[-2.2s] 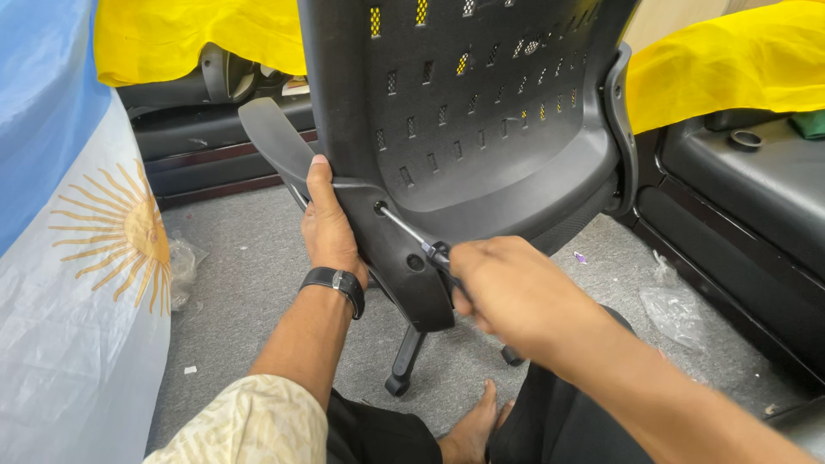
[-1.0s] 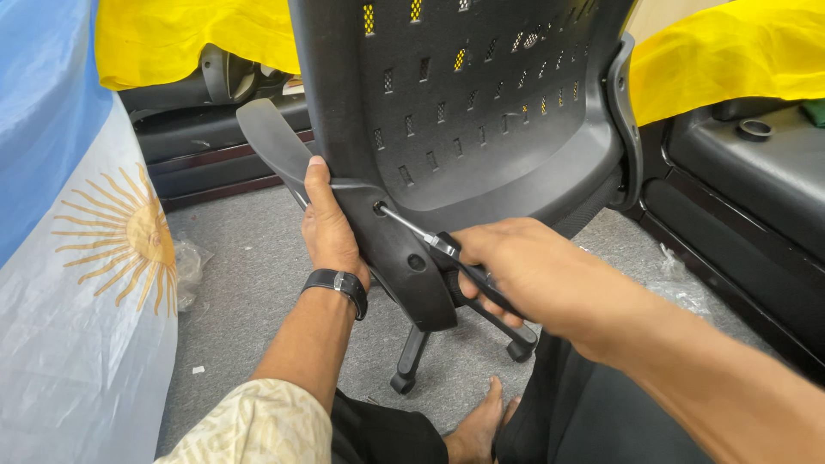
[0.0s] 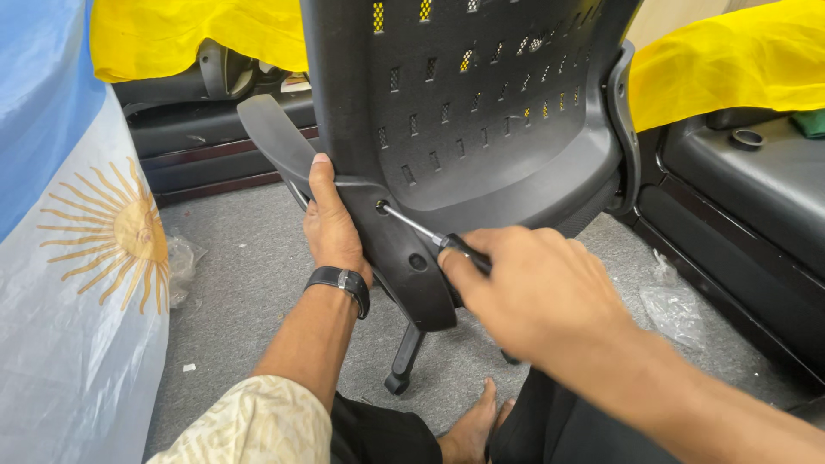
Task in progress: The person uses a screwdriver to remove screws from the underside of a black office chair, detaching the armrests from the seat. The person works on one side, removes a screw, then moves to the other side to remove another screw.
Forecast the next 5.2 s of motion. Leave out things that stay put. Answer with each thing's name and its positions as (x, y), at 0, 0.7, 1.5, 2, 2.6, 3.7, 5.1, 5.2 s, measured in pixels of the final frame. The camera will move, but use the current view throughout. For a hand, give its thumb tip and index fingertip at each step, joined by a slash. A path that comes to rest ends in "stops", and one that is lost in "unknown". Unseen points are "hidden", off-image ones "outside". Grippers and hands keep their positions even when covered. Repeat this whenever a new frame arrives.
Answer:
black-handled screwdriver: (459, 249) (459, 273) (480, 263) (457, 249) (473, 269) (481, 259) (474, 262) (475, 278)
right hand: (460, 253)/(479, 263) (469, 262)/(446, 286) (494, 227)/(465, 263) (453, 255)/(455, 221) (482, 242)/(458, 277) (492, 242)/(477, 262) (498, 247)/(469, 263) (495, 258)/(454, 288)

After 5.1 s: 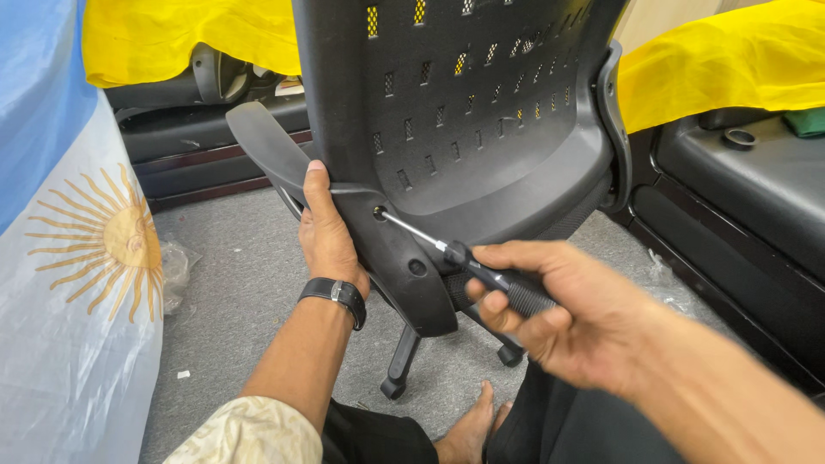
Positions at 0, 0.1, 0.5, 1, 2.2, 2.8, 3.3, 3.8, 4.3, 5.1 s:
right hand: (496, 249)/(467, 265) (493, 260)/(452, 290) (471, 257)/(464, 280) (475, 259)/(468, 275) (488, 249)/(474, 272) (476, 262)/(468, 286) (481, 251)/(477, 268) (491, 241)/(450, 271) (472, 276)/(470, 233) (484, 258)/(447, 294)

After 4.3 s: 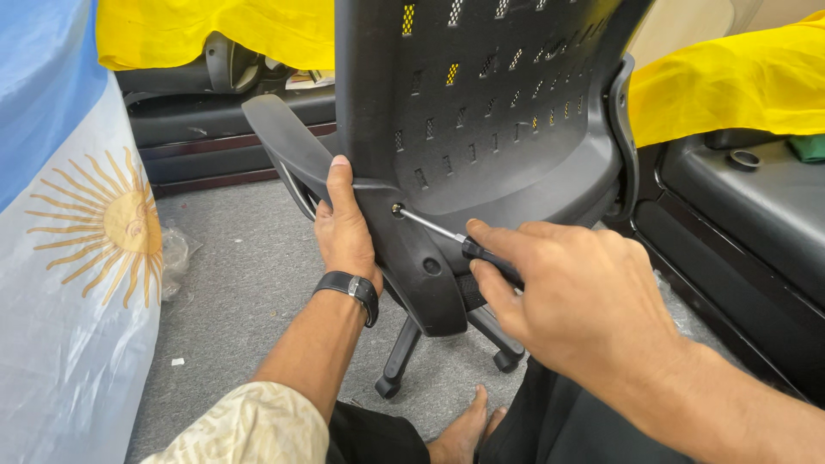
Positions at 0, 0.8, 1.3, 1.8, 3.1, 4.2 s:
black-handled screwdriver: (477, 251) (482, 274) (475, 250) (489, 263) (485, 275) (496, 256)
right hand: (481, 271)/(481, 229) (493, 255)/(454, 289) (477, 272)/(491, 242) (519, 236)/(486, 269) (505, 251)/(476, 291) (527, 239)/(504, 256)

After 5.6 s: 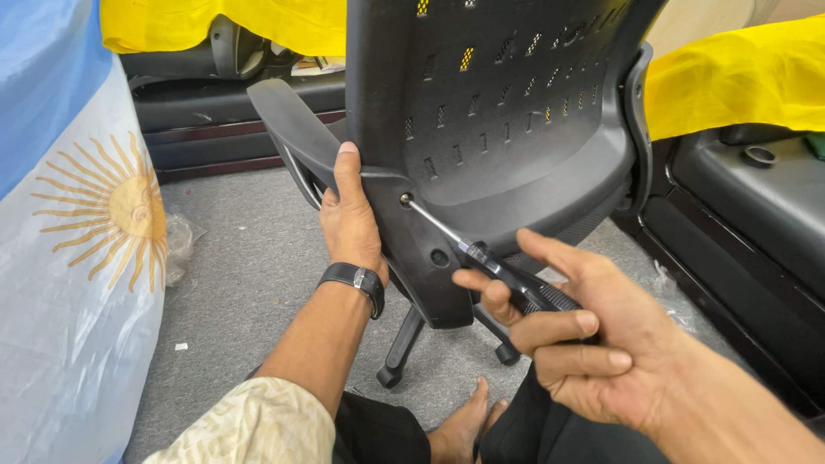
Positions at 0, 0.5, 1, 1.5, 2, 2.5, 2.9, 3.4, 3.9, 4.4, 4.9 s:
black-handled screwdriver: (501, 271) (491, 245) (502, 262) (491, 267) (484, 255) (501, 273) (492, 237) (513, 251) (491, 248) (503, 262) (500, 270)
right hand: (524, 235)/(475, 271) (487, 259)/(502, 226) (533, 264)/(511, 266) (513, 257)/(482, 294) (497, 259)/(493, 281) (524, 251)/(485, 279) (490, 253)/(496, 220) (538, 230)/(502, 239) (504, 255)/(514, 289) (524, 245)/(498, 253) (523, 244)/(477, 282)

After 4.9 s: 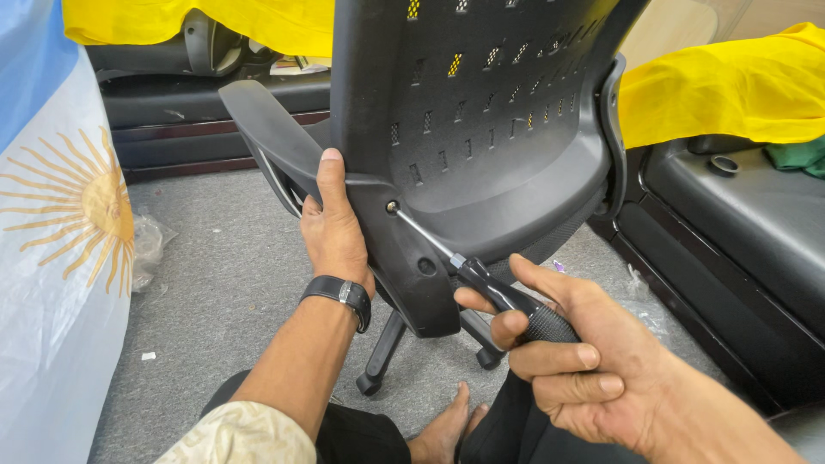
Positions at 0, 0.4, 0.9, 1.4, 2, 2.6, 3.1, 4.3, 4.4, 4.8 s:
black-handled screwdriver: (487, 284) (489, 257) (494, 288) (487, 267) (497, 284) (495, 258) (499, 289) (500, 293) (500, 294) (491, 260)
right hand: (511, 257)/(464, 295) (487, 284)/(502, 251) (505, 281)/(471, 308) (480, 288)/(491, 247) (519, 268)/(480, 308) (490, 281)/(511, 255) (522, 258)/(483, 295) (523, 260)/(477, 314) (527, 272)/(485, 307) (495, 281)/(515, 253)

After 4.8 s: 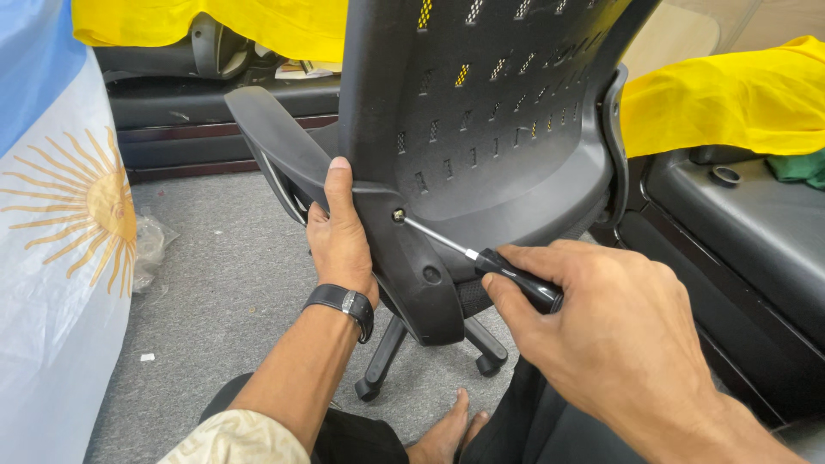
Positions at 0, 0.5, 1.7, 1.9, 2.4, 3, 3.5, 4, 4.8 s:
black-handled screwdriver: (494, 264) (509, 285) (511, 280) (509, 288) (485, 270) (504, 287) (496, 301) (496, 278) (493, 280)
right hand: (498, 286)/(518, 258) (542, 277)/(512, 309) (530, 261)/(510, 283) (542, 268)/(504, 290) (495, 275)/(505, 308) (521, 267)/(495, 286) (496, 287)/(464, 319) (492, 303)/(507, 277) (521, 273)/(513, 295)

